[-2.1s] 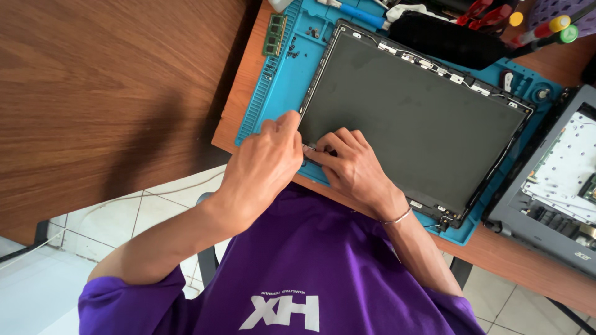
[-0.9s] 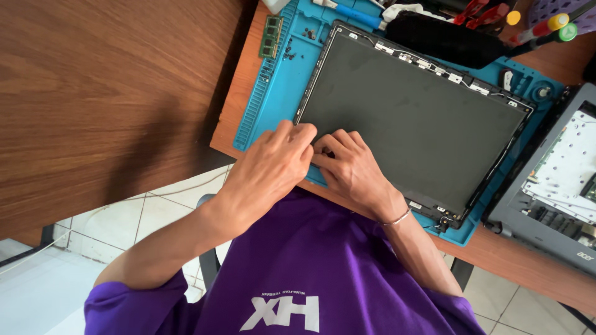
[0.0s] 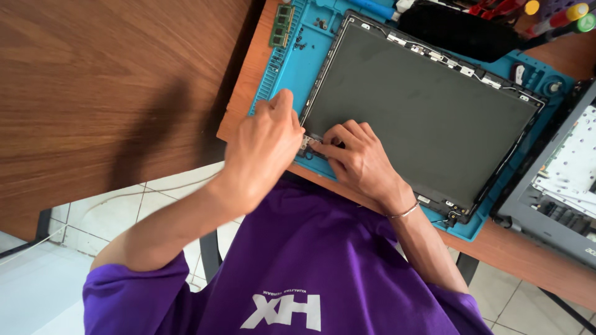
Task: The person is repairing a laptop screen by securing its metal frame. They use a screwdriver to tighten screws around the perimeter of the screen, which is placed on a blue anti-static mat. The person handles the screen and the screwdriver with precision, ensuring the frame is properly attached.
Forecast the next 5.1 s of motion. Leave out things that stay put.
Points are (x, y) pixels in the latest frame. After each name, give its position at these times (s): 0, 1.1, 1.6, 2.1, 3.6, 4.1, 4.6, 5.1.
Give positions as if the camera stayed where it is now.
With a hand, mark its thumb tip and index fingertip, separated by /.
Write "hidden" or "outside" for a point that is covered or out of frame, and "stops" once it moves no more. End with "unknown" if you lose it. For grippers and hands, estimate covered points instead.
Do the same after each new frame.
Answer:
left hand: (293, 126)/(273, 121) (296, 135)/(289, 146) (286, 135)/(282, 150) (289, 138)/(289, 145) (268, 87)/(268, 95) (269, 83)/(273, 90) (271, 84)/(273, 89) (273, 86)/(272, 87)
right hand: (330, 155)/(312, 146) (327, 157)/(315, 152) (329, 159)/(317, 151) (330, 160)/(320, 154) (336, 30)/(338, 16) (332, 16)/(334, 16) (332, 15)/(338, 8) (326, 9)/(333, 5)

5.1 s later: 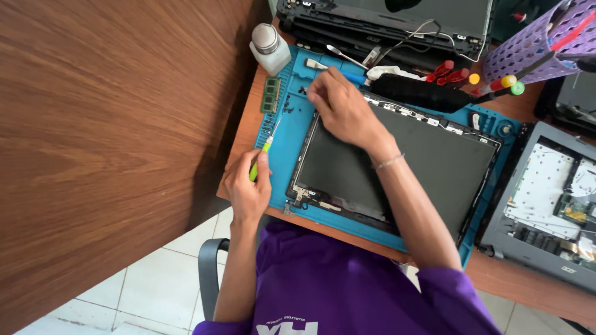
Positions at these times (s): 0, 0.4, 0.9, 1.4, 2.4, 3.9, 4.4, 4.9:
green-handled precision screwdriver: (266, 146) (281, 153) (283, 156) (279, 173) (287, 196) hidden hidden hidden
tiny screw: hidden (312, 132) (314, 137) (309, 157) hidden hidden hidden hidden
left hand: (265, 153)/(264, 153) (274, 160)/(271, 153) (276, 163)/(272, 155) (273, 179)/(268, 170) (286, 198)/(277, 201) (290, 187)/(289, 191) (291, 190)/(292, 187) (296, 199)/(298, 193)
right hand: (307, 93)/(312, 89) (313, 123)/(310, 128) (313, 128)/(309, 134) (308, 147)/(305, 152) (312, 210)/(308, 193) (313, 211)/(315, 192) (316, 214)/(316, 197) (316, 212)/(312, 199)

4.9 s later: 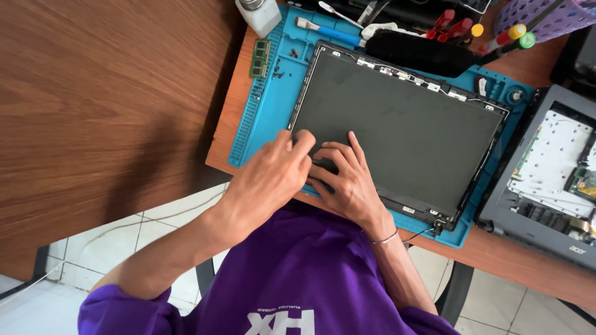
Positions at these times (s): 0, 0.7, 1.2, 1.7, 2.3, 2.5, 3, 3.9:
left hand: (285, 163)/(287, 157) (289, 152)/(277, 150) (290, 155)/(269, 153) (270, 151)/(270, 150) (275, 157)/(274, 158) (289, 160)/(288, 159) (279, 160)/(277, 165) (282, 163)/(278, 169)

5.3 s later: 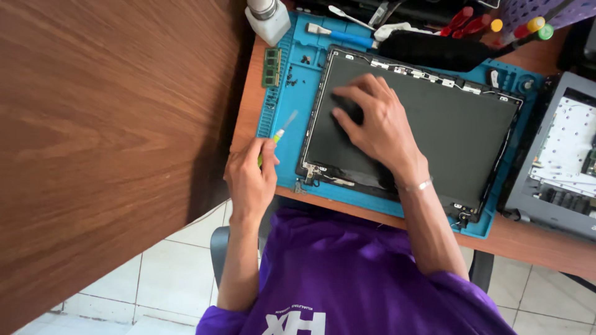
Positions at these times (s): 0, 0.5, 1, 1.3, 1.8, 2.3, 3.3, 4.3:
green-handled precision screwdriver: (277, 139) (266, 130) (269, 130) (270, 131) (271, 131) (272, 130) (273, 129) (293, 135)
left hand: (271, 142)/(273, 147) (261, 133)/(268, 142) (266, 131)/(270, 140) (267, 133)/(270, 140) (268, 132)/(269, 139) (269, 133)/(269, 139) (270, 133)/(269, 137) (290, 137)/(287, 134)
right hand: (336, 112)/(336, 92) (311, 62)/(311, 50) (309, 58)/(309, 52) (312, 60)/(317, 56) (318, 59)/(323, 55) (319, 58)/(320, 54) (319, 58)/(319, 49) (331, 103)/(330, 108)

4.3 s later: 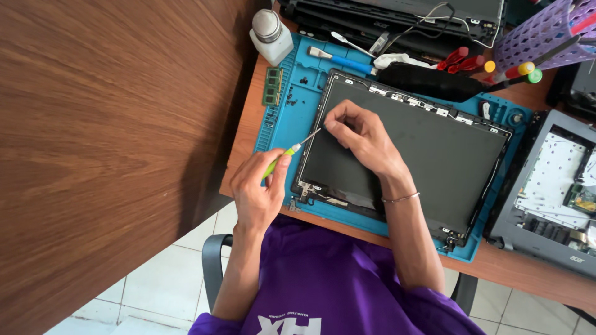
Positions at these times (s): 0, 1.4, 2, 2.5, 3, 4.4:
green-handled precision screwdriver: (290, 153) (284, 199) (295, 194) stops
left hand: (287, 155)/(284, 151) (284, 204)/(272, 208) (288, 201)/(280, 208) (294, 198)/(281, 200) (294, 197)/(280, 198) (295, 197)/(283, 196)
right hand: (328, 123)/(328, 127) (317, 180)/(313, 171) (313, 193)/(312, 182) (314, 195)/(310, 183) (315, 190)/(312, 180) (315, 187)/(315, 179)

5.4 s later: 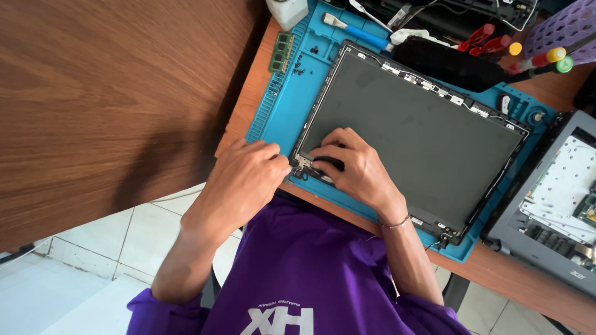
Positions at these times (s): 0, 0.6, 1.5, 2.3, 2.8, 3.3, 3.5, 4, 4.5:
green-handled precision screwdriver: (290, 165) (294, 164) (294, 160) (306, 167) (307, 187) (282, 194) (276, 192) stops
tiny screw: hidden hidden hidden hidden hidden (319, 171) (311, 171) stops
left hand: (287, 168)/(275, 174) (290, 168)/(279, 174) (293, 164)/(283, 165) (308, 175)/(303, 171) (311, 199)/(308, 187) (281, 202)/(277, 190) (273, 198)/(271, 188) stops
right hand: (317, 166)/(312, 154) (316, 168)/(311, 155) (318, 160)/(317, 152) (334, 136)/(334, 133) (355, 149)/(355, 145) (322, 166)/(316, 162) (315, 170)/(310, 165) (311, 173)/(306, 167) (310, 174)/(309, 167)

